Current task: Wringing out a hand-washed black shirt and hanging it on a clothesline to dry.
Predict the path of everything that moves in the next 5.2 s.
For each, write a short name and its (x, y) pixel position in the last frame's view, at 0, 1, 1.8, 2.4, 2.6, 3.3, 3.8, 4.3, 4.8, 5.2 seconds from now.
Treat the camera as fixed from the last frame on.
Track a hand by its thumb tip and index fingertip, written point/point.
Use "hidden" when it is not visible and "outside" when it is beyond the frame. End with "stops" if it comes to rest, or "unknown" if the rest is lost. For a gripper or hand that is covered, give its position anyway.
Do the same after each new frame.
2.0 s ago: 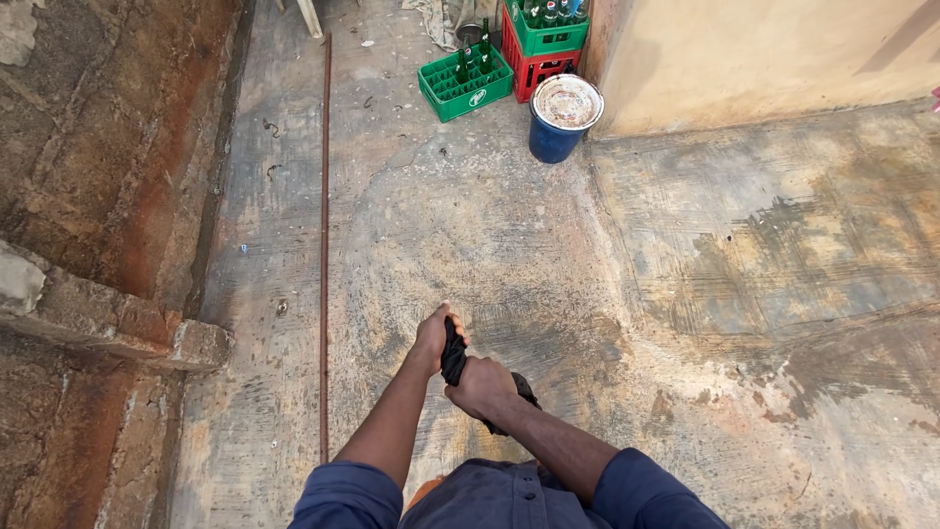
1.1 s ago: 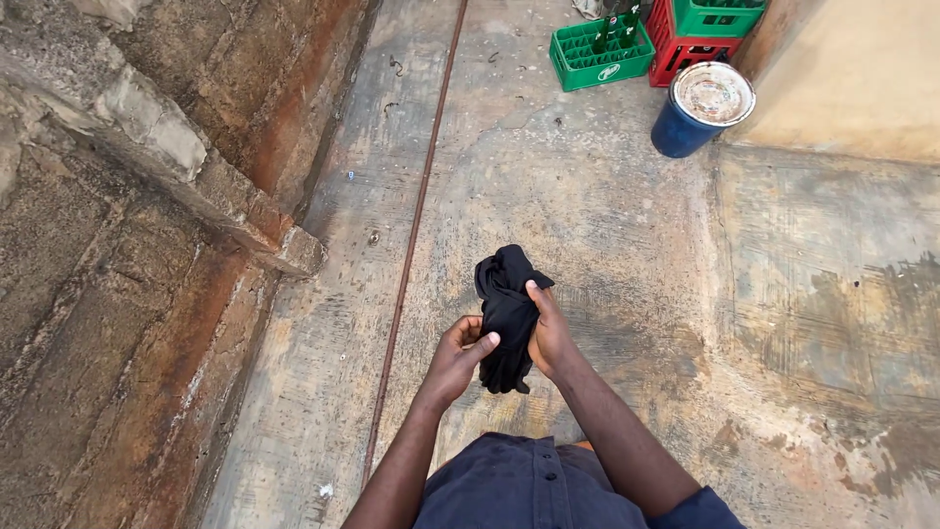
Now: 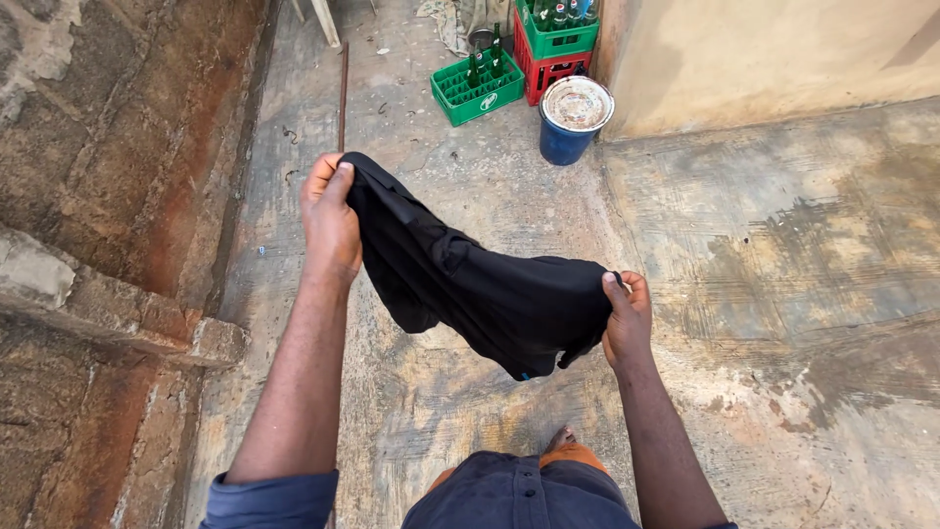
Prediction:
black shirt: (477, 291) (588, 267) (484, 288) (440, 295) (445, 273) (595, 230) (555, 284) (567, 325) (457, 280) (518, 297)
left hand: (348, 163)/(361, 169) (545, 325)/(546, 275) (480, 163)/(484, 196) (390, 158)/(405, 182) (382, 161)/(391, 184) (492, 196)/(507, 208) (715, 243)/(715, 258) (596, 217)/(617, 234) (314, 247)/(318, 260) (437, 261)/(429, 247)
right hand: (606, 279)/(615, 278) (624, 145)/(642, 150) (514, 221)/(527, 213) (487, 235)/(487, 246) (527, 185)/(521, 200) (785, 104)/(783, 120) (609, 240)/(590, 250) (516, 260)/(507, 263) (569, 243)/(557, 234) (489, 237)/(477, 229)

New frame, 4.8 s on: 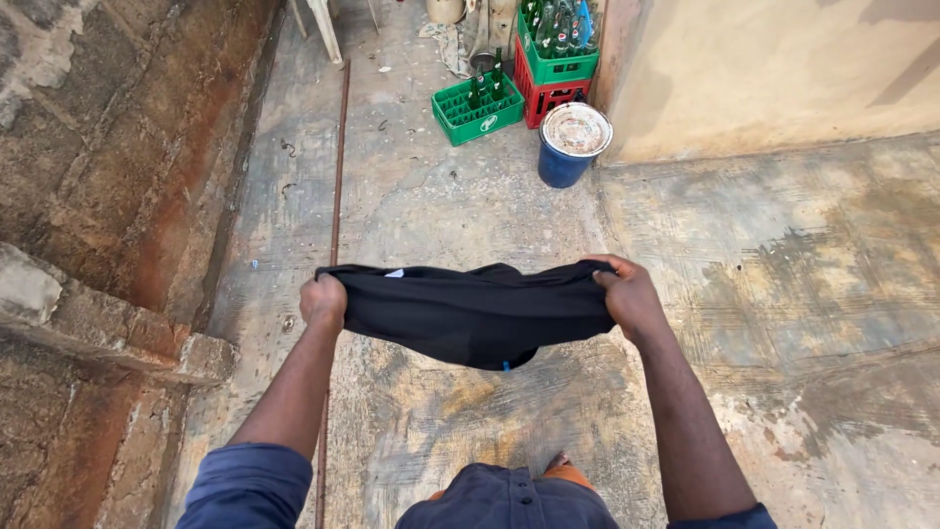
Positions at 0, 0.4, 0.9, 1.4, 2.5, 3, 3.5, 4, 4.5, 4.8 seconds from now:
black shirt: (470, 313) (543, 340) (558, 336) (500, 341) (558, 325) (579, 295) (511, 317) (450, 321) (486, 286) (532, 285)
left hand: (323, 274)/(325, 286) (451, 294)/(442, 278) (541, 265)/(555, 286) (538, 251)/(537, 263) (516, 358)/(550, 357) (450, 296)/(460, 286) (516, 231)/(498, 233) (424, 243)/(413, 249) (368, 253)/(353, 273) (512, 294)/(492, 238)
right hand: (587, 281)/(575, 271) (513, 277)/(501, 269) (638, 232)/(620, 215) (511, 284)/(500, 287) (551, 318)/(547, 297) (715, 231)/(704, 229) (589, 245)/(563, 268) (520, 321)/(505, 317) (618, 183)/(610, 161) (564, 165)/(552, 142)

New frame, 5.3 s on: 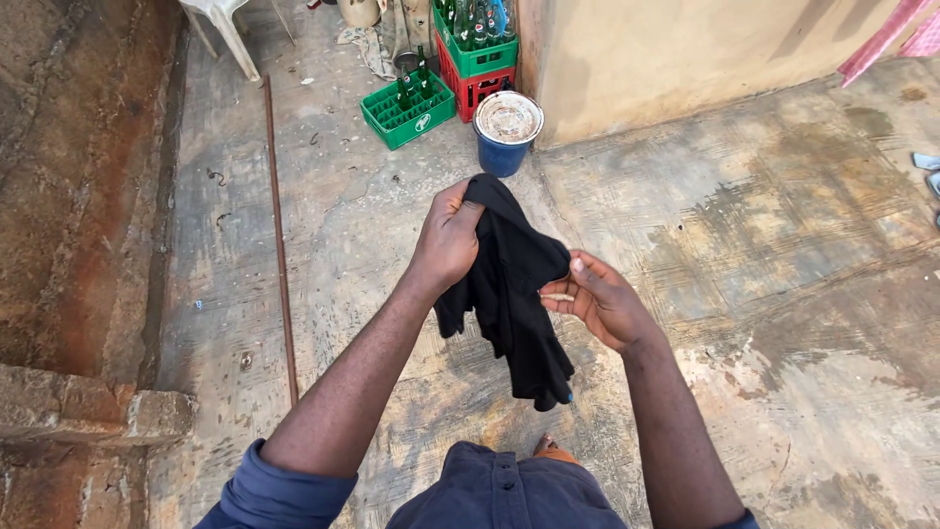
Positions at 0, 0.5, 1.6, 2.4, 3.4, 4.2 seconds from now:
black shirt: (511, 287) (432, 259) (553, 230) (567, 175) outside outside
left hand: (487, 188)/(502, 201) (399, 160)/(424, 171) (507, 194)/(506, 196) (458, 51)/(461, 50) outside outside
right hand: (577, 262)/(561, 260) (450, 340)/(449, 347) (668, 98)/(663, 86) (599, 203)/(614, 177) outside outside

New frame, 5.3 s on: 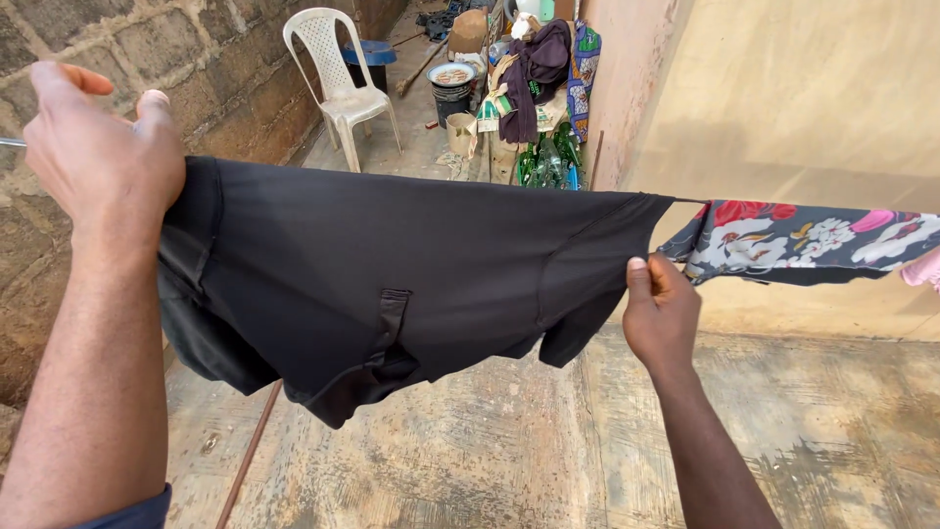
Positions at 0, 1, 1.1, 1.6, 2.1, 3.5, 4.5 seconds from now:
black shirt: (404, 272) (441, 279) (445, 282) (455, 270) (450, 271) (481, 279) (471, 271)
left hand: (145, 112)/(96, 100) (122, 147)/(81, 129) (171, 189)/(157, 191) (462, 358)/(460, 336) (454, 376)/(451, 372) (419, 381)/(423, 371) (253, 406)/(326, 382)
right hand: (630, 262)/(630, 284) (685, 192)/(717, 180) (673, 209)/(703, 198) (659, 232)/(695, 224) (459, 349)/(534, 314) (428, 403)/(435, 407) (545, 422)/(519, 420)

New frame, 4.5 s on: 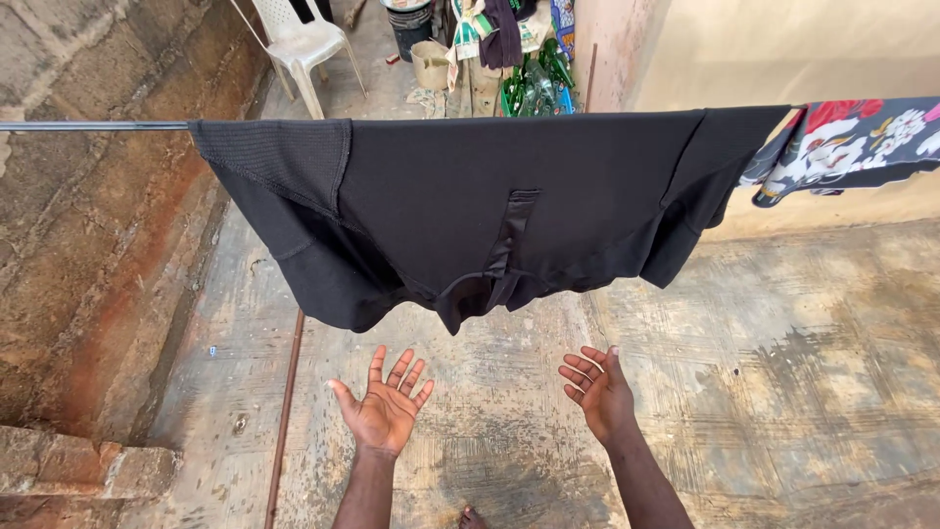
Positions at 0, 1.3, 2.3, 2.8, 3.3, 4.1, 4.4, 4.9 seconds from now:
left hand: (329, 382)/(388, 347) (821, 377)/(857, 397) outside outside outside outside outside outside
right hand: (615, 350)/(583, 353) outside outside outside outside outside outside outside

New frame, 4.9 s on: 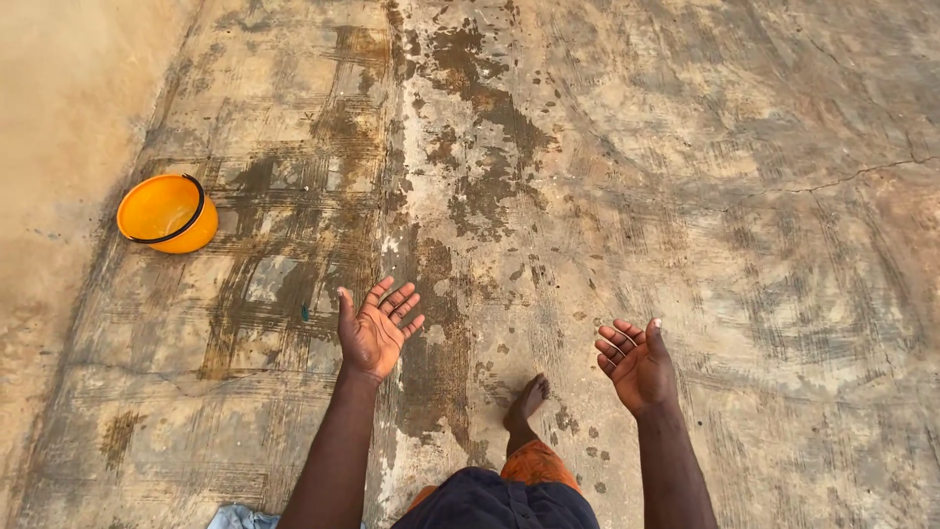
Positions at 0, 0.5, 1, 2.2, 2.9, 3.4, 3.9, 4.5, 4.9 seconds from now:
left hand: (340, 293)/(393, 282) (425, 135)/(456, 140) (472, 11)/(498, 25) outside outside outside outside outside outside
right hand: (658, 323)/(618, 326) (647, 131)/(619, 147) (649, 33)/(628, 48) outside outside outside outside outside outside

